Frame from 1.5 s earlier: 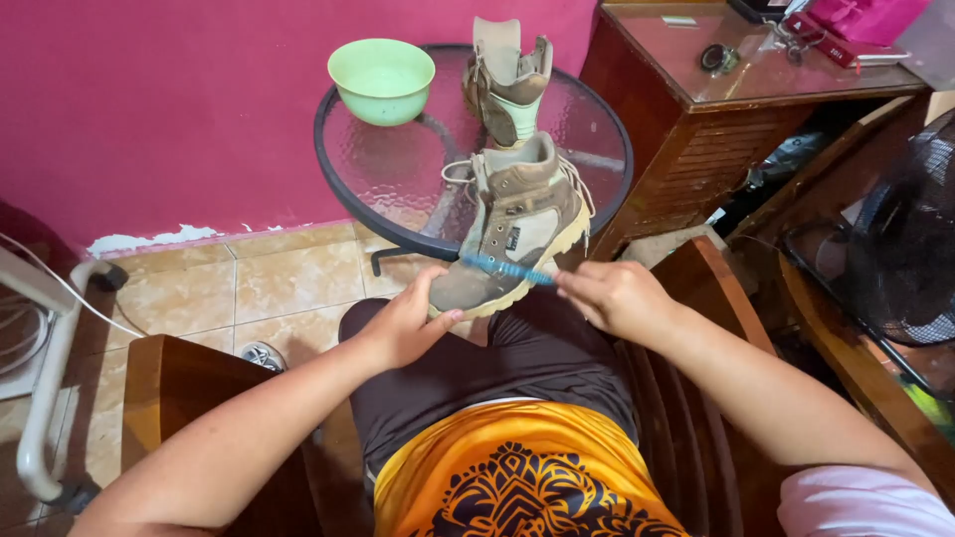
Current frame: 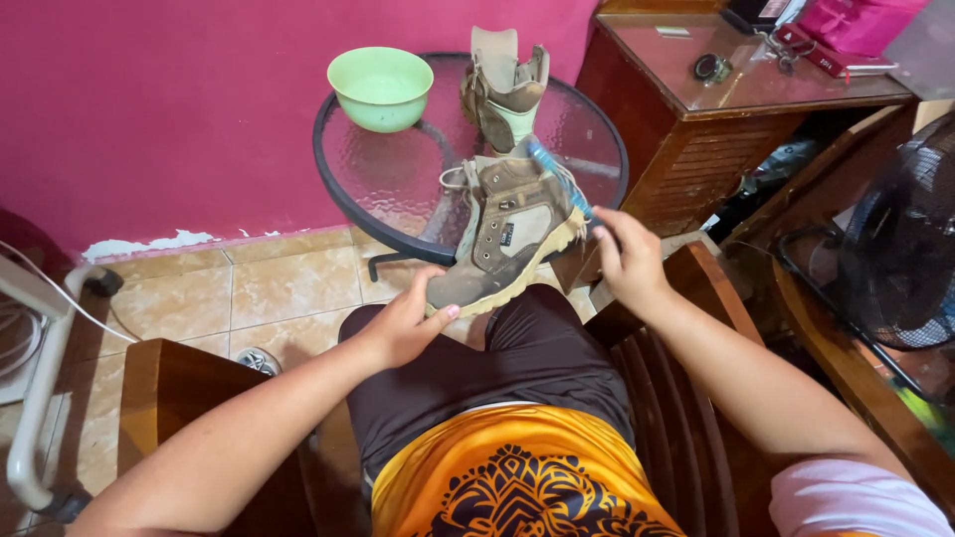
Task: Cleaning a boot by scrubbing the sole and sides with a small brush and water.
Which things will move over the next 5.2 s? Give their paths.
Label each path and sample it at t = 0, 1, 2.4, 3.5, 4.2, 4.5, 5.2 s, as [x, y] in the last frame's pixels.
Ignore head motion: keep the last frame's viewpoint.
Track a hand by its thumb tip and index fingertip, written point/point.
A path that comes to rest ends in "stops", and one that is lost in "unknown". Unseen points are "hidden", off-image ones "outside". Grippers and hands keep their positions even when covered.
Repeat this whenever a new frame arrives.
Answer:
blue toothbrush: [570, 188] [572, 204] [575, 223] [585, 216] [594, 210] [583, 220] [545, 263]
left hand: [456, 307]/[444, 273] [450, 299]/[440, 271] stops
right hand: [597, 228]/[590, 210] [600, 236]/[591, 222] [601, 244]/[592, 233] [608, 240]/[599, 230] [617, 232]/[610, 221] [606, 242]/[598, 231] [584, 275]/[569, 263]

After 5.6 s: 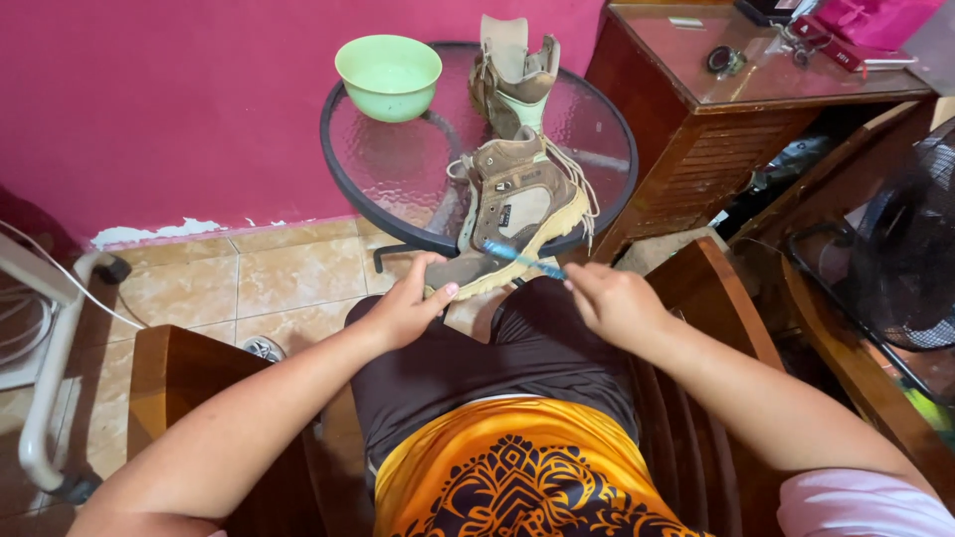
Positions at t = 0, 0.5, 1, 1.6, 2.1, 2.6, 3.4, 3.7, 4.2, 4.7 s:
blue toothbrush: [534, 264] [566, 239] [608, 201] [575, 217] [560, 236] [549, 237] [580, 215] [558, 231] [558, 239] [563, 242]
right hand: [576, 289]/[565, 274] [597, 263]/[588, 249] [633, 228]/[628, 215] [609, 251]/[595, 225] [598, 262]/[590, 239] [588, 266]/[580, 252] [621, 236]/[611, 227] [597, 257]/[589, 243] [602, 254]/[592, 248] [599, 253]/[589, 240]

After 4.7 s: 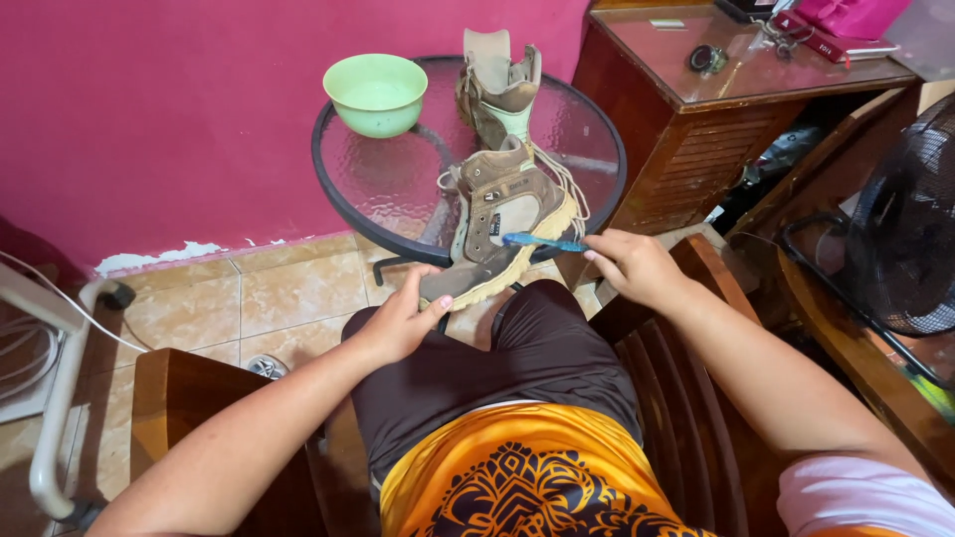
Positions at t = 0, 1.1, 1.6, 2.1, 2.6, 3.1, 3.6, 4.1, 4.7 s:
blue toothbrush: [555, 245] [578, 211] [587, 202] [573, 217] [574, 217] [578, 216] [578, 215] [587, 206] [595, 203]
right hand: [592, 254]/[581, 242] [600, 240]/[593, 227] [609, 227]/[604, 217] [594, 237]/[589, 226] [597, 236]/[590, 225] [600, 235]/[594, 224] [599, 234]/[593, 222] [608, 227]/[601, 214] [615, 227]/[610, 216]

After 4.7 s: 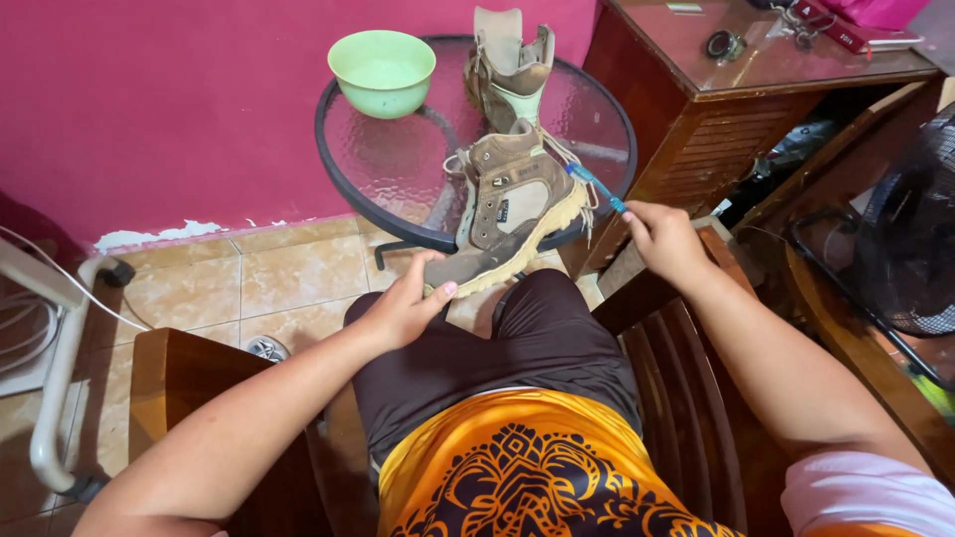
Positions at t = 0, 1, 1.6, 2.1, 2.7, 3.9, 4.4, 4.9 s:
blue toothbrush: [604, 192] [542, 253] [538, 257] [581, 208] [583, 206] [595, 192] [567, 219] [542, 249]
right hand: [624, 217]/[619, 206] [575, 268]/[568, 255] [567, 279]/[561, 266] [605, 238]/[600, 223] [607, 236]/[602, 221] [618, 221]/[611, 208] [596, 239]/[591, 226] [577, 262]/[568, 251]

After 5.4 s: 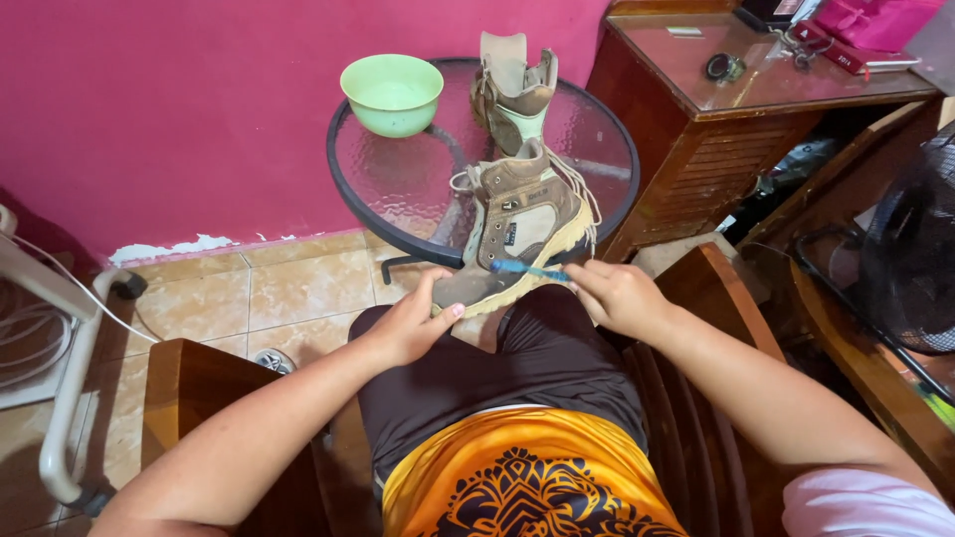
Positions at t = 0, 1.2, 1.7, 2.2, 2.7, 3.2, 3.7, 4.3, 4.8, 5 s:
blue toothbrush: [540, 273] [550, 255] [668, 214] [562, 242] [625, 213] [557, 238] [555, 244] [556, 260] [575, 240] [595, 216]
right hand: [574, 286]/[567, 272] [582, 272]/[572, 260] [663, 241]/[649, 226] [588, 264]/[576, 247] [625, 250]/[618, 234] [592, 273]/[584, 262] [594, 276]/[580, 262] [593, 273]/[582, 265] [605, 257]/[595, 248] [622, 249]/[611, 236]

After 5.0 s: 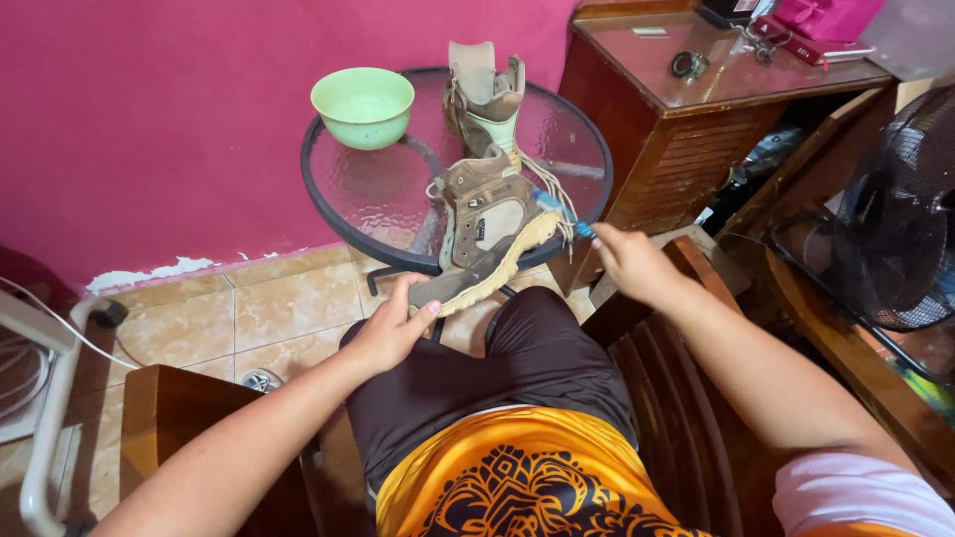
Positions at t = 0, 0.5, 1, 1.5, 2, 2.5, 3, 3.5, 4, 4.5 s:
blue toothbrush: [570, 218] [579, 212] [562, 278] [547, 249] [551, 277] [551, 244] [574, 218] [573, 214] [586, 198] [541, 232]
right hand: [598, 249]/[587, 236] [604, 241]/[596, 229] [585, 285]/[568, 266] [569, 270]/[569, 277] [567, 289]/[556, 279] [579, 260]/[581, 264] [604, 247]/[601, 250] [599, 239]/[592, 236] [606, 232]/[599, 215] [574, 254]/[563, 238]

